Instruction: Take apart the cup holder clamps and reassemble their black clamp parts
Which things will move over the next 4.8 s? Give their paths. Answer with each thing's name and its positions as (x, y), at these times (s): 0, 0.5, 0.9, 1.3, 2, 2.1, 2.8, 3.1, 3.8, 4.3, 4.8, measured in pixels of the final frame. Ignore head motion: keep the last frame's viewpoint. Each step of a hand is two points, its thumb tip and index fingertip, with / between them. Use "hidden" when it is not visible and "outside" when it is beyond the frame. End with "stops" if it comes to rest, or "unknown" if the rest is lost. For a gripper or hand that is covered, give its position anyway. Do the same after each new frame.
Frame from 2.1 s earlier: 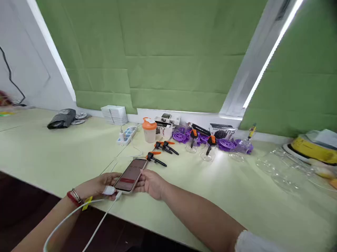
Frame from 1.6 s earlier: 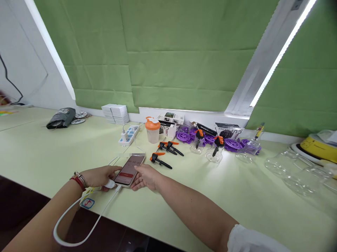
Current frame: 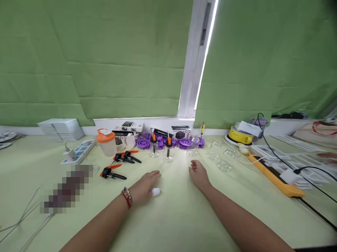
black and orange pump head: (131, 155) (131, 155) (131, 155) (133, 157) (131, 153) (134, 155) (148, 159) (156, 161) (157, 165) (160, 167) (160, 167)
clear plastic bottle: (194, 148) (194, 148) (195, 151) (195, 153) (195, 150) (192, 150) (174, 166) (174, 165) (177, 165) (173, 168) (173, 168)
left hand: (159, 190)/(162, 176) (158, 180)/(160, 170) (131, 154)/(130, 150) (129, 156)/(130, 153) (130, 150)/(127, 143) (134, 153)/(130, 145) (149, 155)/(145, 155) (153, 158)/(153, 157) (155, 161)/(153, 164) (157, 161)/(157, 167) (160, 164)/(159, 167)
right hand: (189, 167)/(190, 163) (188, 151)/(198, 145) (190, 157)/(198, 150) (190, 159)/(199, 151) (190, 158)/(197, 148) (190, 161)/(192, 149) (178, 172)/(177, 159) (177, 170)/(177, 158) (180, 172)/(179, 158) (175, 178)/(175, 160) (175, 169)/(174, 161)

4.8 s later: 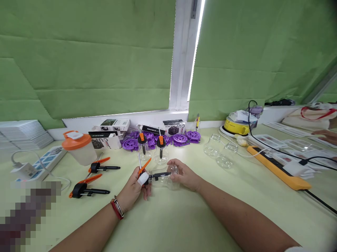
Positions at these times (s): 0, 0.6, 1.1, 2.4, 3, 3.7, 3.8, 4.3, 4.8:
left hand: (150, 173)/(149, 176) (144, 168)/(149, 176) stops
right hand: (170, 178)/(168, 165) (173, 192)/(169, 165) (172, 193)/(168, 168) (172, 175)/(167, 163) (173, 176)/(168, 163) (171, 177)/(167, 165) (172, 171)/(167, 169) (171, 179)/(167, 159) (171, 173)/(166, 168)

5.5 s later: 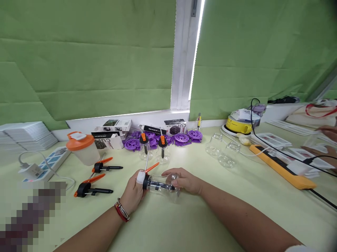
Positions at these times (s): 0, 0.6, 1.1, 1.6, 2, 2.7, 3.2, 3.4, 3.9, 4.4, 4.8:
black and orange pump head: (152, 183) (194, 135) (176, 138) (174, 136) stops
black and orange pump head: (103, 167) (103, 167) (126, 171) (138, 173) (138, 173) (132, 170) (139, 171) (144, 175) (149, 179) (151, 182) (150, 183)
clear plastic bottle: (166, 186) (189, 147) (176, 149) (174, 147) stops
clear plastic bottle: (229, 155) (229, 155) (229, 155) (229, 155) (229, 155) (218, 145) (174, 167) (166, 174) (164, 180) stops
left hand: (144, 170)/(148, 180) (127, 166)/(126, 159) (133, 177)/(140, 172) (136, 170)/(136, 160) (138, 170)/(136, 165) (131, 163)/(130, 160) (135, 164)/(138, 161) (141, 166)/(140, 160) (142, 166)/(146, 173) (146, 170)/(147, 175) (145, 168)/(146, 176)
right hand: (171, 185)/(162, 177) (186, 154)/(190, 145) (174, 154)/(178, 142) (177, 152)/(177, 140) (206, 144)/(214, 135) (206, 148)/(221, 144) (182, 173)/(171, 157) (173, 180)/(165, 164) (166, 191)/(162, 173) (167, 174)/(165, 165) (168, 200)/(163, 171)

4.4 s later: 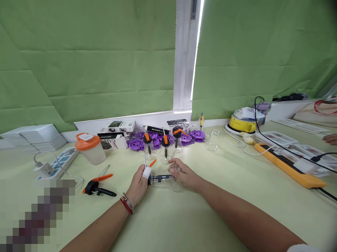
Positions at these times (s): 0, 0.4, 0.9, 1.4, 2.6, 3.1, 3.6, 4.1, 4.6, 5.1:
black and orange pump head: (155, 178) (154, 179) (155, 177) (152, 175) (151, 175) (149, 173) (151, 175) (151, 177) (152, 176) (197, 151)
clear plastic bottle: (171, 180) (169, 179) (169, 177) (167, 173) (165, 176) (164, 174) (166, 177) (166, 177) (167, 177) (194, 155)
left hand: (150, 168)/(151, 173) (149, 166)/(150, 174) (148, 166)/(149, 174) (144, 165)/(146, 173) (143, 165)/(145, 172) (140, 164)/(143, 170) (142, 165)/(145, 171) (144, 167)/(145, 174) (145, 167)/(147, 169) (125, 163)/(122, 162)
right hand: (171, 172)/(168, 164) (171, 196)/(167, 169) (175, 168)/(171, 158) (172, 175)/(169, 160) (172, 169)/(167, 166) (171, 170)/(168, 160) (173, 165)/(166, 166) (170, 169)/(166, 166) (170, 182)/(165, 163) (193, 162)/(190, 149)

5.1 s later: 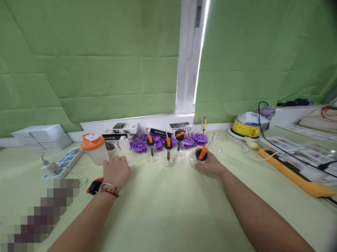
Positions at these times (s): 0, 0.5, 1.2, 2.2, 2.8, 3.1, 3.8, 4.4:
black and orange pump head: (201, 155) (199, 149) (196, 142) stops
black and orange pump head: (96, 186) (124, 182) (139, 182) (142, 169) (148, 175) (152, 178) (162, 183) (160, 181)
clear plastic bottle: (216, 143) (216, 143) (216, 145) (183, 168) (179, 171) (176, 175) (176, 179) (173, 179)
left hand: (128, 164)/(125, 163) (122, 174)/(122, 175) (141, 171)/(140, 173) (140, 170)/(140, 164) (145, 175)/(145, 169) (150, 177)/(150, 172) (154, 172)/(159, 176) (152, 171)/(156, 174)

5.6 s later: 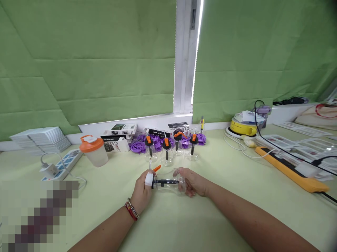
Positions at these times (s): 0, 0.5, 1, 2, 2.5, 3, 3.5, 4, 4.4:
black and orange pump head: (160, 182) (158, 179) (156, 179) (155, 177) (154, 177) (154, 176) (155, 178) (154, 177) (155, 181)
clear plastic bottle: (174, 184) (172, 178) (170, 180) (169, 176) (168, 177) (168, 175) (169, 179) (168, 178) (170, 184)
left hand: (153, 174)/(157, 176) (151, 171)/(155, 175) (148, 169)/(153, 175) (148, 171)/(152, 173) (147, 170)/(151, 173) (146, 169)/(151, 172) (147, 170)/(152, 173) (146, 169)/(151, 173) (147, 171)/(151, 177)
right hand: (179, 167)/(175, 176) (178, 181)/(173, 162) (176, 191)/(171, 170) (177, 177)/(173, 163) (176, 186)/(172, 162) (177, 181)/(173, 162) (177, 179)/(171, 165) (176, 181)/(172, 163) (176, 186)/(170, 170)

